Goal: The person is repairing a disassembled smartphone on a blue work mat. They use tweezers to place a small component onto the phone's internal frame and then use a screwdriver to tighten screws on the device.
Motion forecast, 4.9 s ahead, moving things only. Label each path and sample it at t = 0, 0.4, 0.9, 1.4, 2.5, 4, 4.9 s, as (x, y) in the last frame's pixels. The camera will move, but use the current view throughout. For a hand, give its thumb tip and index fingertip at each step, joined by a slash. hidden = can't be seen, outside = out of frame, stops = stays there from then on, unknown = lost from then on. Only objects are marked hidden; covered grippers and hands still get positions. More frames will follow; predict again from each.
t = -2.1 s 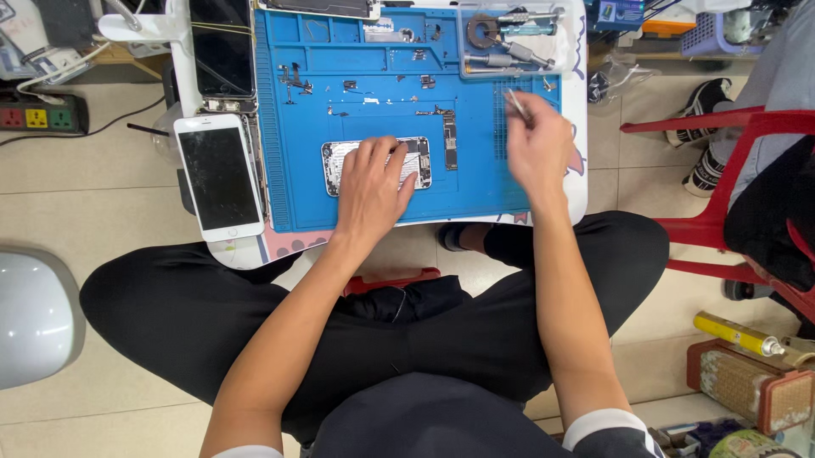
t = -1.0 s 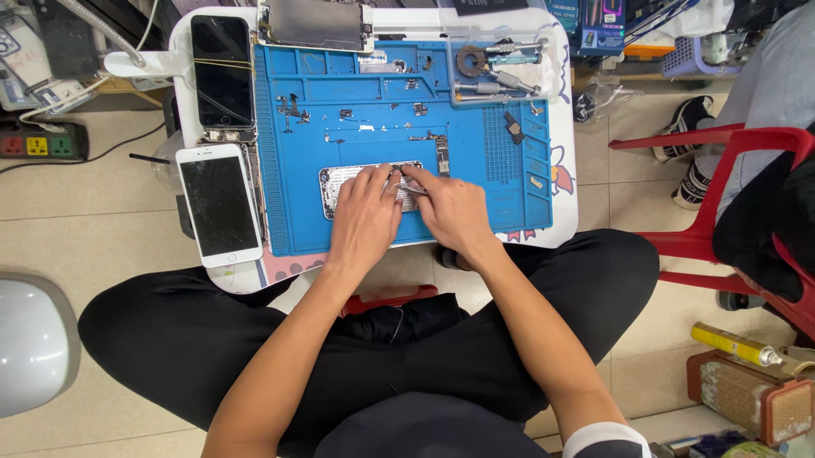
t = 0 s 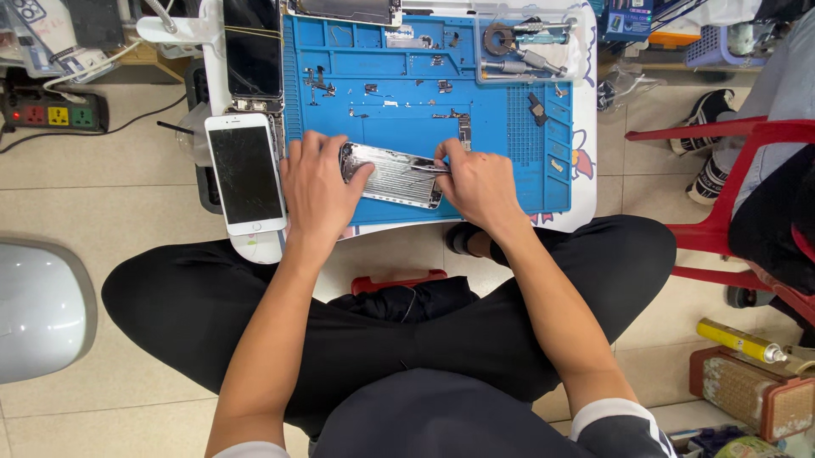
silver phone housing: (393, 176) (385, 167) (443, 123) (448, 124) (425, 132) (417, 144) (421, 140)
curved metal tweezers: (430, 167) (440, 183) (486, 156) (480, 165) (488, 124) (472, 66) (471, 65)
left hand: (369, 168)/(342, 143) (378, 141)/(371, 136) (451, 186)/(425, 144) (433, 185)/(421, 165) (371, 142)/(390, 128) (375, 150)/(390, 129) (378, 151)/(392, 131)
right hand: (442, 163)/(446, 160) (438, 181)/(443, 177) (454, 156)/(451, 161) (443, 171)/(446, 174) (463, 129)/(463, 118) (463, 64)/(465, 59) (461, 62)/(462, 58)

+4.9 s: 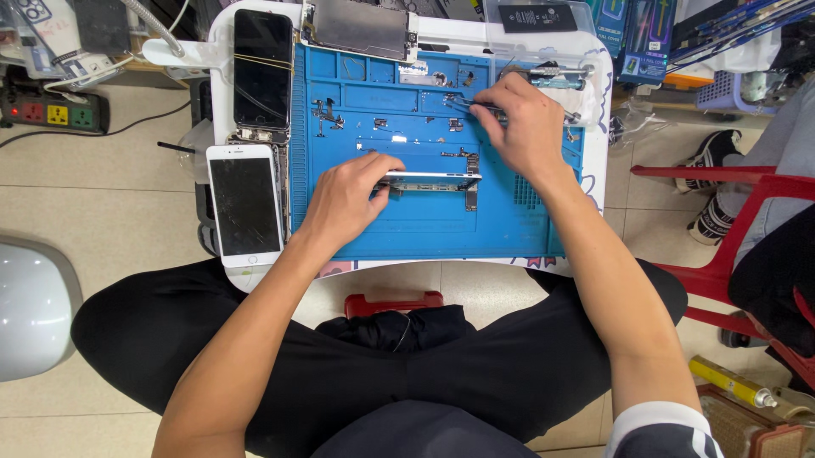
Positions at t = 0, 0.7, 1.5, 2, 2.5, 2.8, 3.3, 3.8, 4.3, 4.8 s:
curved metal tweezers: (484, 108) (481, 110) (459, 158) (463, 156) (450, 166) stops
left hand: (384, 187)/(399, 170) (415, 194)/(405, 163) (409, 159)/(424, 153) (412, 162)/(416, 155) stops
right hand: (474, 104)/(476, 100) (471, 107)/(473, 107) (449, 153)/(444, 155) (453, 153)/(455, 150) (442, 158)/(444, 160) stops

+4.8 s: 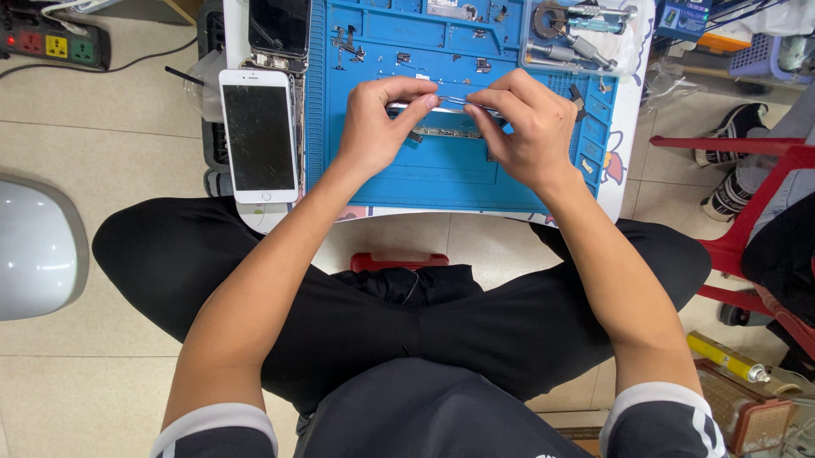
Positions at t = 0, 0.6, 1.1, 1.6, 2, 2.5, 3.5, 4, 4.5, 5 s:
curved metal tweezers: (474, 103) (506, 109) (439, 146) (430, 146) (433, 146) (444, 154) (439, 143) (438, 142) (425, 165) (423, 157)
left hand: (437, 98)/(439, 90) (418, 146)/(435, 81) (411, 141)/(436, 84) (412, 138)/(442, 90) (411, 136)/(445, 96) (403, 136)/(429, 91) (408, 131)/(427, 83) (405, 131)/(422, 81) (404, 127)/(423, 83) (391, 123)/(414, 89)
right hand: (468, 98)/(472, 97) (498, 104)/(503, 105) (438, 149)/(442, 152) (431, 142)/(437, 144) (438, 144)/(440, 144) (442, 152)/(445, 153) (445, 145)/(446, 144) (442, 144)/(443, 140) (437, 160)/(413, 148) (428, 155)/(412, 150)

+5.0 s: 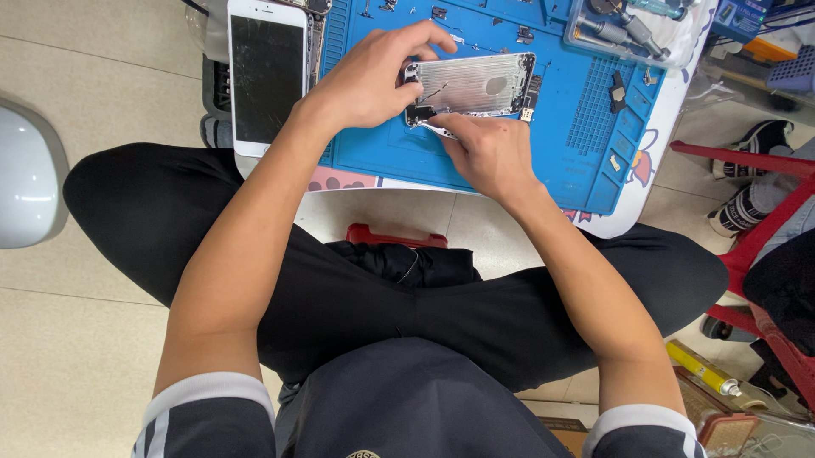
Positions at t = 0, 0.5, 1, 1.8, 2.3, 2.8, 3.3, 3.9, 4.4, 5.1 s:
curved metal tweezers: (443, 131) (443, 137) (442, 137) (444, 135) (456, 134) (472, 120) (585, 108) (553, 168) (555, 160) (550, 160)
left hand: (415, 88)/(447, 51) (420, 81)/(457, 56) (417, 107)/(432, 74) (430, 113)/(435, 76) (431, 110)/(430, 75) (431, 111)/(432, 79) (433, 106)/(436, 66) (429, 106)/(441, 67) (426, 109)/(443, 71) (426, 115)/(441, 65)
right hand: (449, 130)/(433, 121) (461, 135)/(435, 119) (460, 134)/(435, 119) (448, 136)/(440, 119) (454, 135)/(447, 116) (461, 121)/(454, 122) (588, 111)/(581, 116) (544, 152)/(556, 166) (551, 150)/(559, 155) (565, 100)/(562, 88)

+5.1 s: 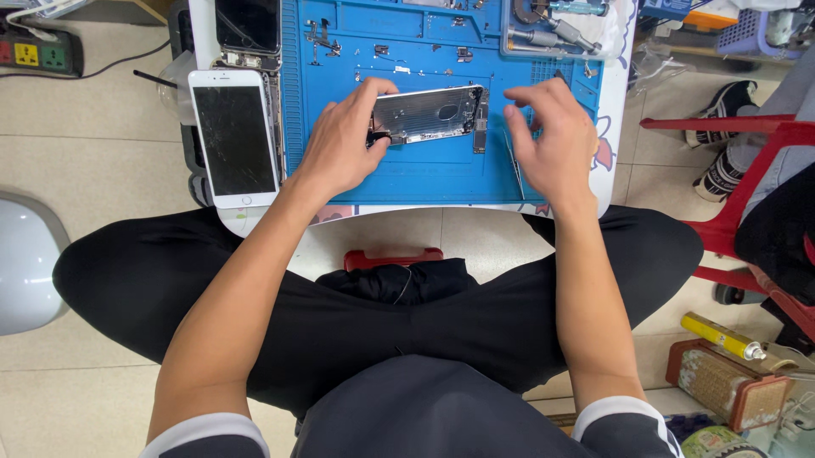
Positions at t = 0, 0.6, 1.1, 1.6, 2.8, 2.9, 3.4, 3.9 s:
silver phone housing: (424, 116) (407, 136) (407, 138) (408, 130) stops
silver precision screwdriver: (572, 34) (572, 34) (573, 32) (590, 18) (398, 141) (397, 143) (382, 145) (388, 133)
left hand: (388, 141)/(392, 94) (369, 157)/(380, 96) (376, 165)/(381, 103) (375, 163)/(377, 104) (358, 129)/(366, 94) stops
right hand: (510, 106)/(506, 96) (450, 130)/(450, 118) (572, 30)/(581, 13) (576, 14)/(583, 5) (385, 148)/(385, 139) (382, 149)/(381, 141) (365, 151)/(367, 148) (371, 146)/(375, 142)

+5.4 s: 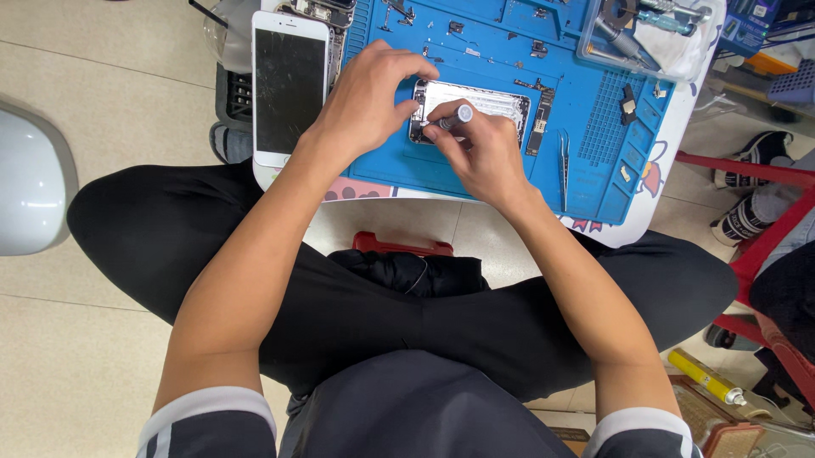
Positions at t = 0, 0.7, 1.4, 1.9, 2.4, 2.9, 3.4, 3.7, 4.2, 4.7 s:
silver precision screwdriver: (452, 118) (446, 124) (439, 128) (436, 128) (433, 129) (429, 130) (431, 129) (435, 131) (446, 123) (517, 97)
left hand: (418, 107)/(433, 74) (417, 108)/(432, 75) (419, 106)/(432, 74) (416, 108)/(431, 76) (419, 110)/(431, 77) (417, 107)/(431, 76) (416, 107)/(432, 76) (417, 106)/(431, 76) (417, 106)/(431, 76) (434, 101)/(441, 83)
right hand: (430, 128)/(435, 122) (425, 132)/(431, 125) (426, 131)/(436, 102) (423, 119)/(428, 129) (449, 119)/(432, 118) (425, 124)/(436, 121) (432, 125)/(436, 119) (432, 126)/(439, 118) (449, 128)/(449, 113) (517, 92)/(537, 75)

